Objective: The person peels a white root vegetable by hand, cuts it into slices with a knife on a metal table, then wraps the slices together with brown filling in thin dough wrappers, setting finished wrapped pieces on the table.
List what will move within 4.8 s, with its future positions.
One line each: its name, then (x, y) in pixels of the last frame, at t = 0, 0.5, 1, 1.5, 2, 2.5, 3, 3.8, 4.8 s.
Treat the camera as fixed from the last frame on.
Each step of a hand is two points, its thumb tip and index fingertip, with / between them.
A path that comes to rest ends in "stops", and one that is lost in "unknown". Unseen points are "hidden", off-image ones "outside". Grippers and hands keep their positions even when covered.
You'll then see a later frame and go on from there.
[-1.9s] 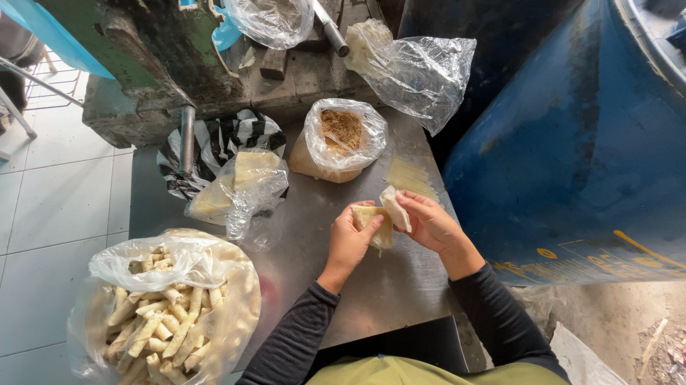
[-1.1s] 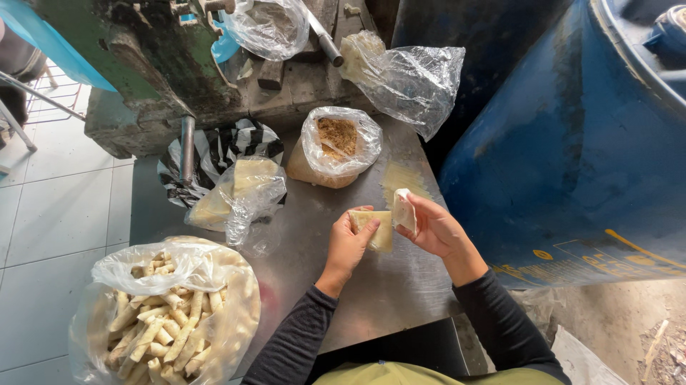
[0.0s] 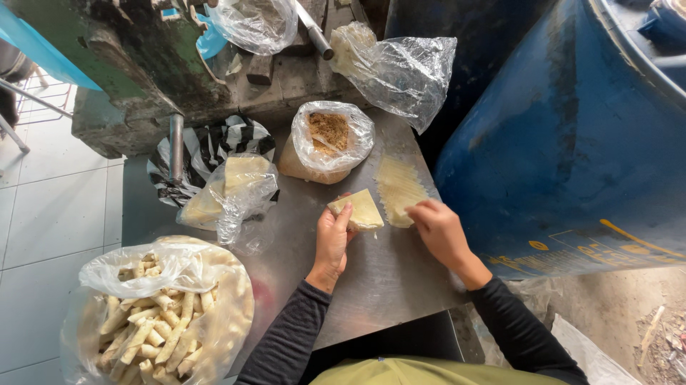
small triangular dough wrapper: hidden hidden hidden hidden hidden (319, 191) (287, 196) stops
thin dough wrapper: (403, 210) (403, 209) (437, 198) (404, 211) (404, 210) (404, 210) (404, 210) hidden hidden
thin dough wrapper: hidden hidden hidden hidden hidden hidden hidden (371, 207) (402, 211)
left hand: (347, 204)/(351, 195) (348, 205)/(351, 196) (350, 205)/(354, 196) (349, 204)/(352, 195) (345, 202)/(349, 193) (318, 201)/(346, 194) (330, 200)/(346, 192) (371, 220)/(367, 194) (346, 205)/(347, 196)
right hand: (417, 217)/(412, 209) (419, 203)/(416, 199) (463, 189)/(457, 191) (410, 207)/(409, 205) (418, 218)/(416, 215) (359, 193)/(357, 173) (426, 205)/(430, 200) (378, 216)/(377, 212) (415, 206)/(408, 201)

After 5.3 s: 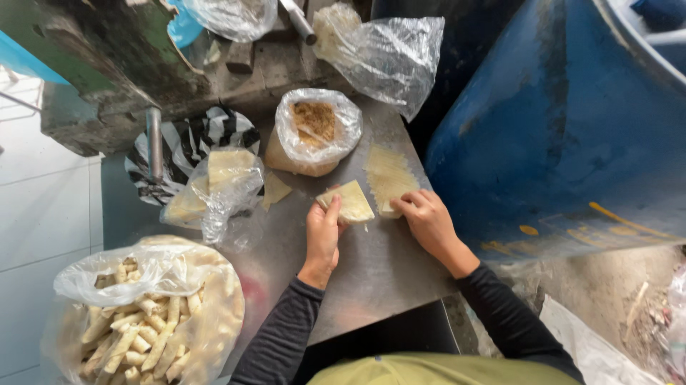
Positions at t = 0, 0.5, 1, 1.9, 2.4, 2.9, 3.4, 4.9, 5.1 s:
stack of pale dough wrappers: (347, 202) (349, 202) (338, 205) (343, 216) (345, 223) (347, 232) (332, 206) (342, 209) (342, 209)
thin dough wrapper: hidden (352, 204) (342, 204) (355, 206) (360, 203) (367, 203) (416, 179) (390, 206) (388, 207)
left hand: (334, 197)/(340, 187) (326, 196)/(346, 188) (350, 212)/(340, 189) (354, 214)/(344, 197) (352, 206)/(343, 203) (349, 214)/(344, 212) (317, 192)/(331, 190) (328, 195)/(340, 189) (328, 195)/(339, 189)
right hand: (404, 210)/(395, 202) (360, 226)/(362, 211) (354, 210)/(352, 215) (357, 203)/(355, 201) (354, 211)/(356, 208) (361, 208)/(360, 209) (420, 168)/(412, 168) (392, 209)/(387, 200) (390, 210)/(389, 207)

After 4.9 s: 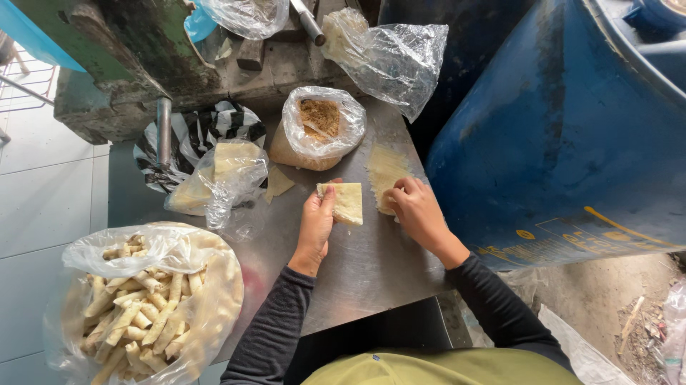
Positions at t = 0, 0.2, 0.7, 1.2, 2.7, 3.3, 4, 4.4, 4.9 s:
stack of pale dough wrappers: (343, 201) (343, 202) (345, 203) (345, 199) (352, 203) (354, 204) (365, 202) stops
left hand: (330, 186)/(342, 182) (331, 186)/(341, 182) (334, 188)/(343, 183) (328, 186)/(341, 181) (342, 193)/(348, 186) (345, 193)/(350, 187) (370, 213)/(365, 185) stops
right hand: (391, 203)/(387, 194) (390, 204)/(389, 200) (390, 202)/(389, 200) (394, 212)/(392, 208) (409, 202)/(403, 195) (408, 214)/(401, 207) (374, 216)/(373, 208) stops

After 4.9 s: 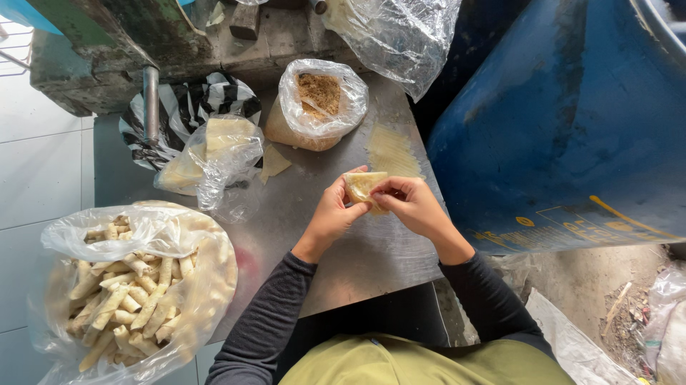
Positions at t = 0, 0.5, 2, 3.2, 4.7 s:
stack of pale dough wrappers: (364, 188) (360, 198) (366, 183) (327, 172) (286, 187)
thin dough wrapper: (368, 187) (363, 191) hidden (402, 200) (403, 205)
left hand: (371, 203)/(366, 168) (367, 194)/(366, 176) (348, 178)/(359, 165) (322, 168)/(317, 154) (284, 186)/(273, 174)
right hand: (377, 196)/(374, 195) (369, 201)/(371, 192) (389, 210)/(396, 191) (417, 214)/(406, 202) (427, 201)/(418, 195)

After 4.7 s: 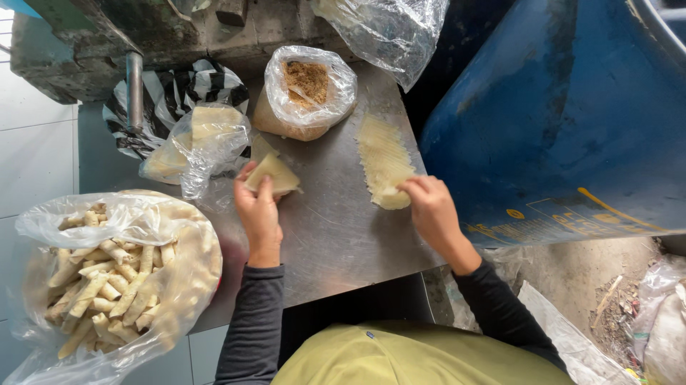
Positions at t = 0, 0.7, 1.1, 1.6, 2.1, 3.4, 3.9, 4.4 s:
stack of pale dough wrappers: (273, 176) (251, 185) stops
clear plastic bag of pale paste: (386, 26) (386, 26) (392, 6) (380, 6) (376, 6) (378, 4) (386, 19) (368, 1)
small lump of pale paste: hidden hidden hidden hidden hidden hidden (463, 41) (538, 125)
left hand: (269, 175)/(258, 163) (415, 124)/(380, 87) outside outside outside outside (339, 47)/outside (399, 13)/outside
right hand: (413, 191)/(404, 185) (453, 107)/(448, 95) (420, 45)/(414, 41) (387, 45)/(377, 18) (365, 18)/(364, 16) (353, 5)/outside (462, 83)/(463, 40) (527, 155)/(541, 121)

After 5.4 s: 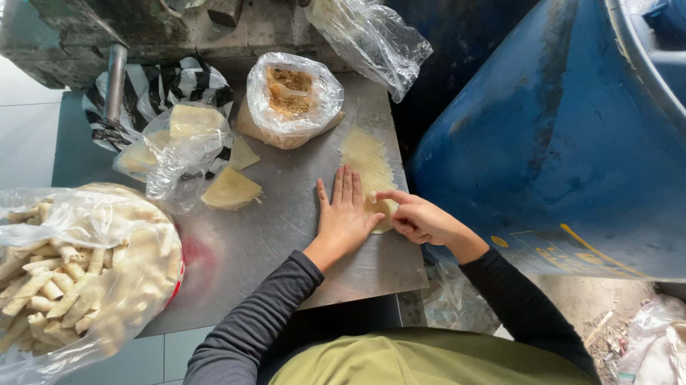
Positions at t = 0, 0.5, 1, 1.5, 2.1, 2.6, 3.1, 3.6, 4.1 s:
small lump of pale paste: (373, 197) (375, 180) (366, 193) hidden hidden hidden hidden hidden hidden
left hand: (381, 216)/(353, 173) (383, 216)/(351, 170) (383, 212)/(343, 158) (383, 211)/(342, 157) (382, 209)/(338, 152) (382, 212)/(337, 155) (382, 210)/(338, 153) (382, 209)/(338, 151) (360, 206)/(341, 176)
right hand: (400, 214)/(376, 197) (409, 187)/(371, 178) (396, 182)/(361, 190) (389, 152)/(353, 167) (394, 170)/(350, 150) (398, 144)/(360, 135) (384, 138)/(345, 143) (382, 124)/(344, 110) (413, 180)/(371, 164)

